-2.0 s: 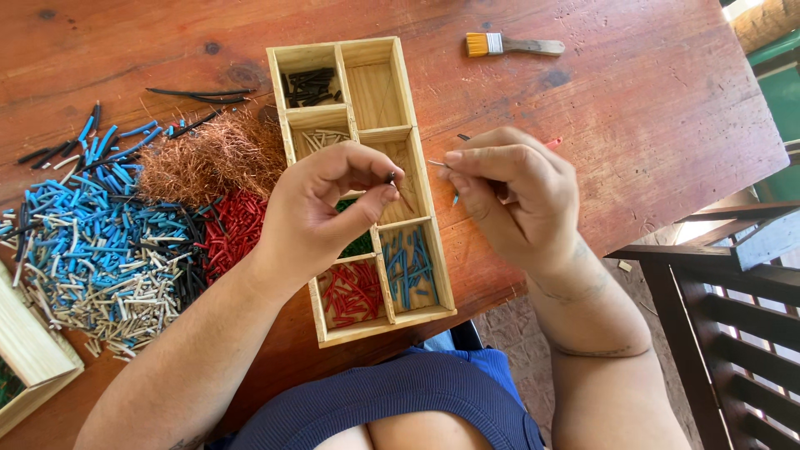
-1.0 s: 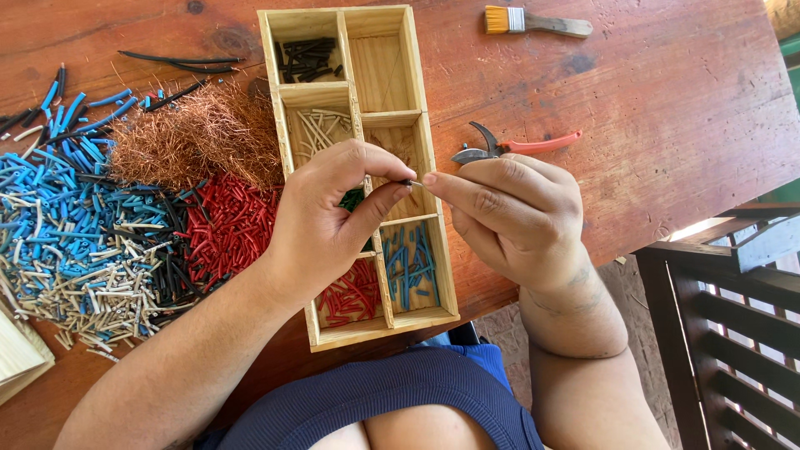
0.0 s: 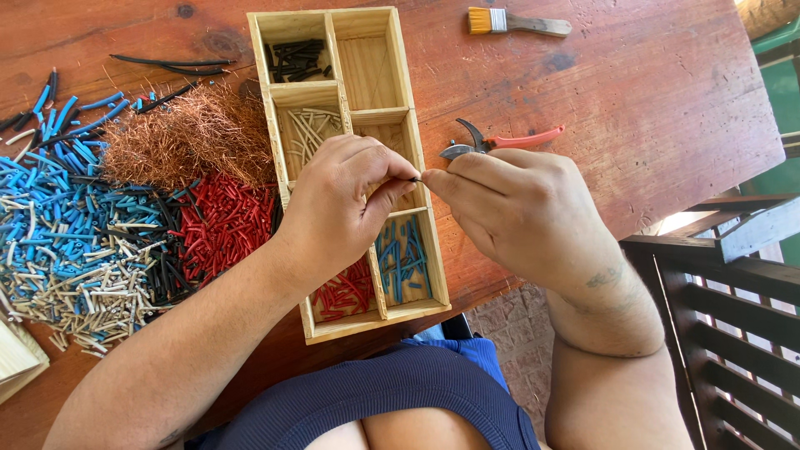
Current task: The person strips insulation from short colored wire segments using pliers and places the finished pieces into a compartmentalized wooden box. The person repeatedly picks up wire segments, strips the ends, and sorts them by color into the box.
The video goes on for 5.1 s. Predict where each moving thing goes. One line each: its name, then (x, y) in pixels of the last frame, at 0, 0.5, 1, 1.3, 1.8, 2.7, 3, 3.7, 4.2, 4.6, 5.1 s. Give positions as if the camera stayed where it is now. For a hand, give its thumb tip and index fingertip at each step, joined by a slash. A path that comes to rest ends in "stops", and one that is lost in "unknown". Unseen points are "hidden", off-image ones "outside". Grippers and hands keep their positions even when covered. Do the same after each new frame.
short black wire segment: (414, 180) (410, 175) (402, 162) (400, 163) (402, 158) (406, 160) (404, 162) (409, 162) (413, 168) (412, 170) (405, 169)
metal tweezers: (418, 173) (420, 168) (422, 162) (423, 162) (423, 156) (423, 155) (421, 162) (427, 158) (429, 155) (431, 153) (434, 150)
left hand: (414, 181)/(410, 179) (410, 180)/(411, 177) (400, 168)/(404, 157) (394, 171)/(395, 159) (396, 166)/(392, 165) (400, 168)/(398, 172) (399, 166)/(406, 167) (414, 175)/(416, 167) (411, 169)/(415, 170) (410, 173)/(413, 169) (407, 177)/(418, 178)
right hand: (449, 186)/(426, 177) (442, 173)/(425, 181) (448, 159)/(430, 160) (450, 160)/(427, 159) (449, 153)/(427, 154) (450, 152)/(426, 152) (447, 158)/(422, 158) (451, 155)/(436, 160) (448, 168)/(435, 170) (452, 170)/(428, 167) (442, 153)/(416, 136)

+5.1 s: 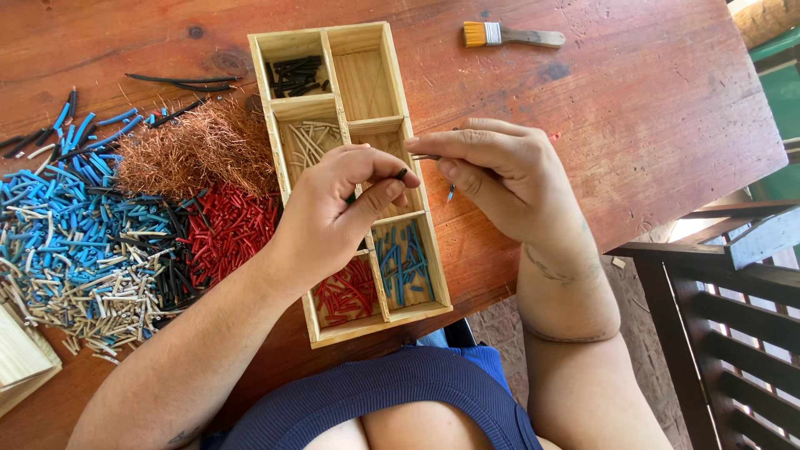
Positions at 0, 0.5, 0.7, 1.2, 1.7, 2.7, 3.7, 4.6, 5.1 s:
short black wire segment: (401, 175) (393, 171) (393, 171) (392, 170) (385, 157) (397, 161) (400, 182) (400, 178) (406, 170)
metal tweezers: (429, 156) (411, 165) (409, 166) (422, 160) (423, 173) (447, 173) (445, 178) (456, 166) (455, 166)
left hand: (403, 183)/(415, 184) (395, 180)/(405, 179) (393, 179)/(406, 177) (397, 179)/(409, 174) (384, 169)/(402, 161) (391, 167)/(404, 158) (409, 184)/(413, 179) (408, 185)/(411, 178) (421, 177)/(421, 165)
right hand: (436, 159)/(412, 143) (417, 169)/(394, 149) (415, 169)/(396, 153) (426, 162)/(408, 142) (394, 177)/(400, 178) (413, 176)/(433, 192) (418, 191)/(434, 198) (426, 187)/(446, 194) (443, 183)/(458, 190)

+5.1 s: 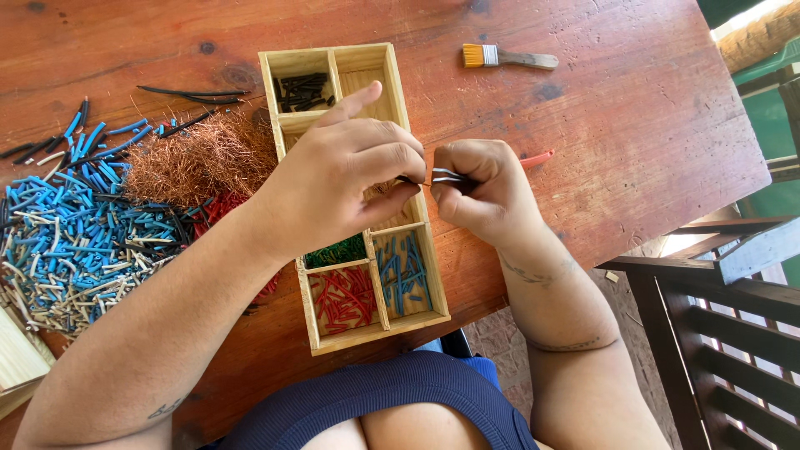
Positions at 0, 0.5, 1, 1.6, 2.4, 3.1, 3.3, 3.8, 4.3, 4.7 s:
short black wire segment: (406, 180) (402, 173) hidden hidden (395, 154) stops
metal tweezers: (452, 177) (433, 182) (412, 191) (430, 167) (410, 167) (416, 170) (417, 172) (408, 176) (419, 173) (406, 177)
left hand: (420, 187)/(421, 176) (406, 173)/(412, 163) (391, 155)/(390, 154) (398, 154)/(404, 149) (395, 157)/(395, 154) (394, 163)/(393, 149) (394, 159)/(390, 145) (396, 164)/(394, 147) stops
right hand: (441, 193)/(455, 200) (437, 193)/(451, 193) (394, 198)/(396, 183) (423, 175)/(424, 169) (413, 170)/(417, 177) (411, 175)/(411, 173) (418, 179)/(414, 176) (412, 178)/(410, 178) (410, 179)/(409, 174) (408, 179)/(410, 182)

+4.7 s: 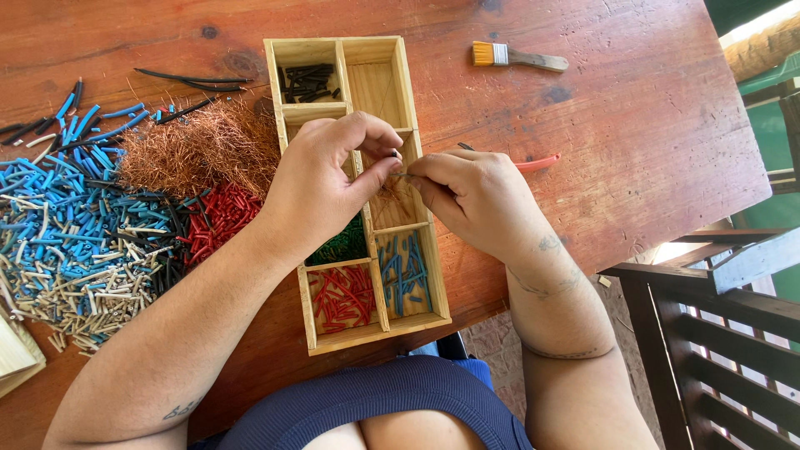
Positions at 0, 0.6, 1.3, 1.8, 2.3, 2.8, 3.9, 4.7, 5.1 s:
metal tweezers: (411, 176) (416, 174) (422, 174) (410, 176) (416, 176) (409, 185) (425, 157) (419, 168) (411, 169)
left hand: (401, 164)/(398, 148) (399, 164)/(396, 148) (396, 165)/(397, 146) (399, 166)/(397, 149) (399, 166)/(397, 149) (394, 161)/(395, 144) (391, 171)/(396, 146) (392, 179)/(397, 153) (395, 182)/(397, 156)
right hand: (414, 179)/(415, 182) (412, 177)/(413, 177) (417, 179)/(418, 177) (414, 178)/(413, 182) (413, 181)/(412, 180) (414, 186)/(413, 187) (429, 162)/(416, 149) (420, 168)/(408, 166) (421, 166)/(413, 168)

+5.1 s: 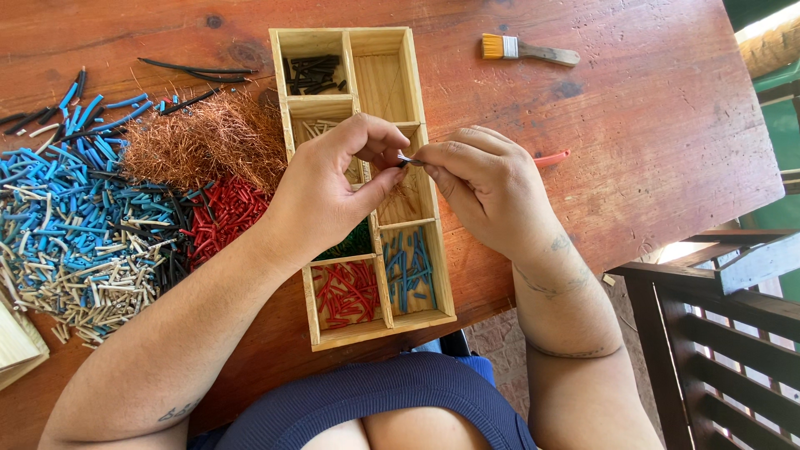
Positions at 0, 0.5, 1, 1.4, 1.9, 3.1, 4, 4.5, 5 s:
metal tweezers: (419, 162) (430, 151) (427, 163) (420, 159) (417, 166) (440, 158) (426, 163) (423, 169) (425, 161)
left hand: (402, 176)/(405, 149) (400, 174)/(405, 148) (399, 175)/(405, 149) (401, 174)/(406, 152) (402, 175)/(406, 153) (405, 173)/(417, 147) (406, 174)/(416, 154) (411, 176)/(422, 150) (403, 173)/(411, 149)
right hand: (429, 160)/(421, 162) (445, 151)/(433, 152) (429, 162)/(421, 160) (435, 157)/(424, 157) (429, 164)/(422, 167) (453, 146)/(447, 153) (441, 151)/(433, 160) (434, 154)/(427, 167) (451, 142)/(431, 161)

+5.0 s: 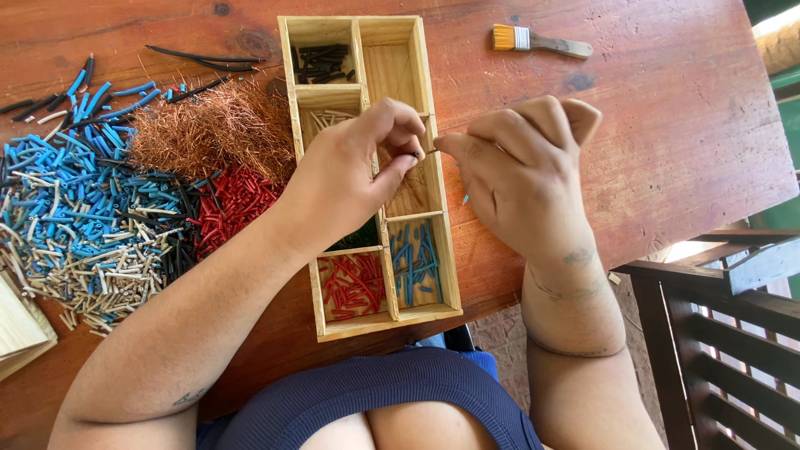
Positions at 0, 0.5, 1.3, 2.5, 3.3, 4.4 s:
short black wire segment: (415, 156) (405, 140) (407, 137) (412, 138) (411, 140) (405, 126)
metal tweezers: (434, 151) (433, 149) (430, 158) (426, 145) (423, 153) (420, 167)
left hand: (410, 163)/(419, 139) (404, 148)/(408, 114) (401, 140)/(398, 98) (408, 142)/(406, 112) (411, 145)/(405, 113) (402, 132)/(402, 108)
right hand: (461, 132)/(440, 151) (432, 144)/(435, 142) (430, 155)/(429, 155) (422, 147)/(421, 145) (418, 152)/(418, 152) (427, 167)/(421, 157)

